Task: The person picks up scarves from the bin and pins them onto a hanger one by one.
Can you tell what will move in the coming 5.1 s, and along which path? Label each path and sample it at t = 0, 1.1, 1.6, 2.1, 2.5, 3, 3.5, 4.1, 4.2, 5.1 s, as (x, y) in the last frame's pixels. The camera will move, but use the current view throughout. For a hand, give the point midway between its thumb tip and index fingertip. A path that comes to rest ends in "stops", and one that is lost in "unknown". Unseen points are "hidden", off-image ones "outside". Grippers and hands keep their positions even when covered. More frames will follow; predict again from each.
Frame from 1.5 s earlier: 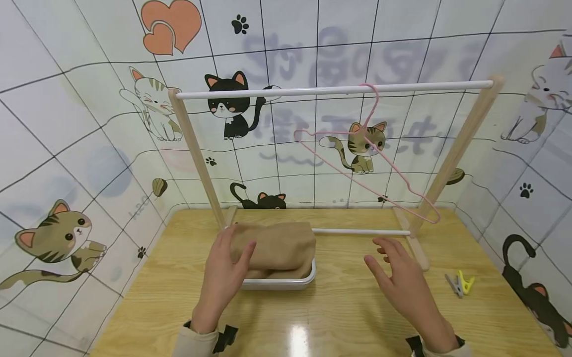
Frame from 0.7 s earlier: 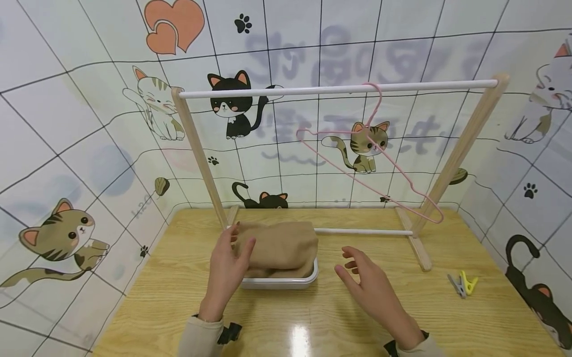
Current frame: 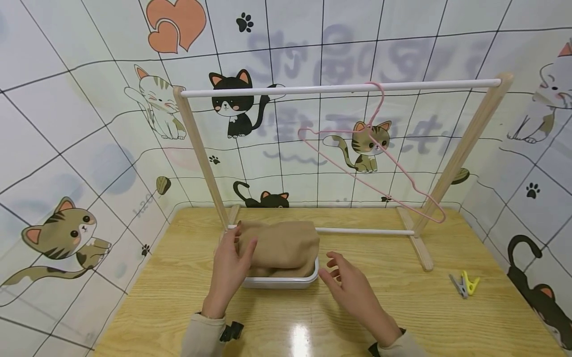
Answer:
left hand: (252, 234) (247, 237) (246, 239) (245, 244) (249, 252) (252, 245) (268, 250) (260, 262) (259, 261) (249, 227)
right hand: (326, 263) (316, 262) stops

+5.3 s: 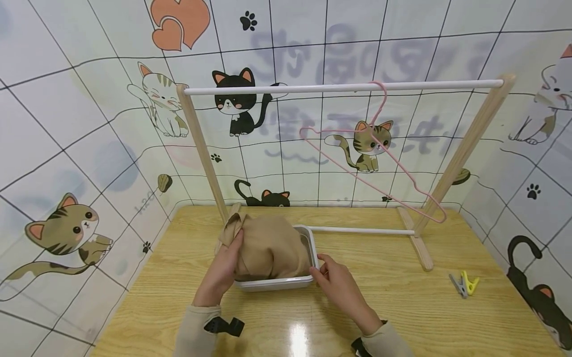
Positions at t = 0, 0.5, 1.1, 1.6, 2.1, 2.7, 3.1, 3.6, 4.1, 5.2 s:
left hand: (249, 225) (271, 262) (256, 251) (272, 256) (270, 250) (266, 242) (261, 237) (252, 230) (245, 229) (239, 217)
right hand: (316, 263) (316, 263) (316, 263) (316, 262) (314, 270) (309, 277) (307, 278) (305, 278) (309, 277) (404, 236)

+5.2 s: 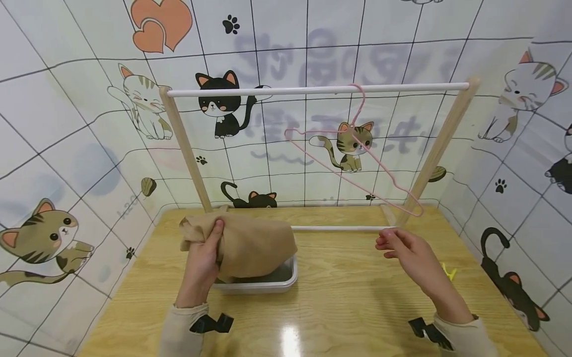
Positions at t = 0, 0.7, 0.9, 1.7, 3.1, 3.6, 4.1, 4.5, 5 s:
pink wire hanger: (353, 159) (353, 159) (353, 159) (353, 159) (348, 162) (348, 161) (348, 159) (349, 157) (343, 165)
right hand: (385, 232) (410, 212) (413, 209) (400, 193) (392, 192) (392, 194) (393, 195) (394, 195) (389, 202)

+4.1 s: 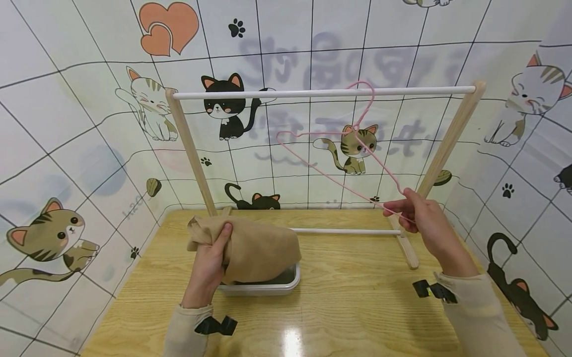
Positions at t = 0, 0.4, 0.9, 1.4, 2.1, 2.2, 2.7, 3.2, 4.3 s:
tan scarf: (250, 249) (250, 249) (250, 249) (251, 249) (254, 247) (255, 246) (259, 242) (265, 241) (278, 242)
pink wire hanger: (352, 162) (353, 160) (346, 167) (337, 178) (322, 190) (322, 190) (313, 196) (303, 202) (289, 209)
left hand: (235, 221) (235, 223) (235, 224) (236, 225) (237, 224) (239, 222) (237, 215) (245, 205) (268, 202)
right hand: (398, 198) (398, 198) (393, 205) (386, 214) (375, 224) (374, 225) (364, 232) (357, 237) (350, 247)

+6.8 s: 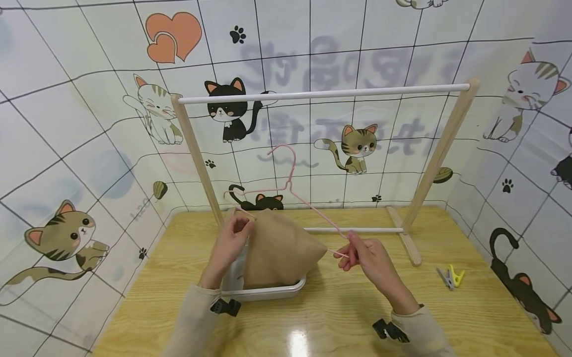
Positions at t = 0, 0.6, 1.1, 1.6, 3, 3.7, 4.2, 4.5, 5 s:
pink wire hanger: (289, 212) (286, 210) (285, 210) (285, 212) (286, 212) (281, 211) (274, 202) (277, 200) (300, 201)
left hand: (256, 222) (265, 230) (262, 226) (252, 222) (256, 234) (249, 222) (283, 226) (286, 231) (223, 246)
right hand: (353, 250) (354, 247) (354, 246) (354, 248) (357, 245) (353, 245) (347, 235) (349, 237) (360, 243)

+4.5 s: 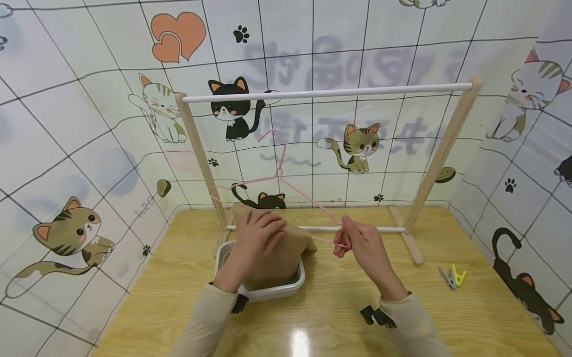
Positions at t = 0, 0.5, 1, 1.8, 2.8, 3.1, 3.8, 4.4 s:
tan scarf: (272, 250) (272, 247) (277, 245) (311, 238) (342, 239) (345, 248) (335, 261) (325, 272)
pink wire hanger: (279, 198) (302, 200) (313, 202) (354, 196) (385, 191) (380, 198) (352, 204) (332, 216)
white rectangular bin: (260, 269) (259, 270) (258, 269) (254, 259) (252, 253) stops
left hand: (288, 229) (225, 243) (223, 251) (224, 240) (220, 236) (211, 229) (254, 227) (262, 216)
right hand: (350, 235) (362, 241) (371, 248) (420, 249) (469, 250) (469, 250) (447, 241) (421, 237)

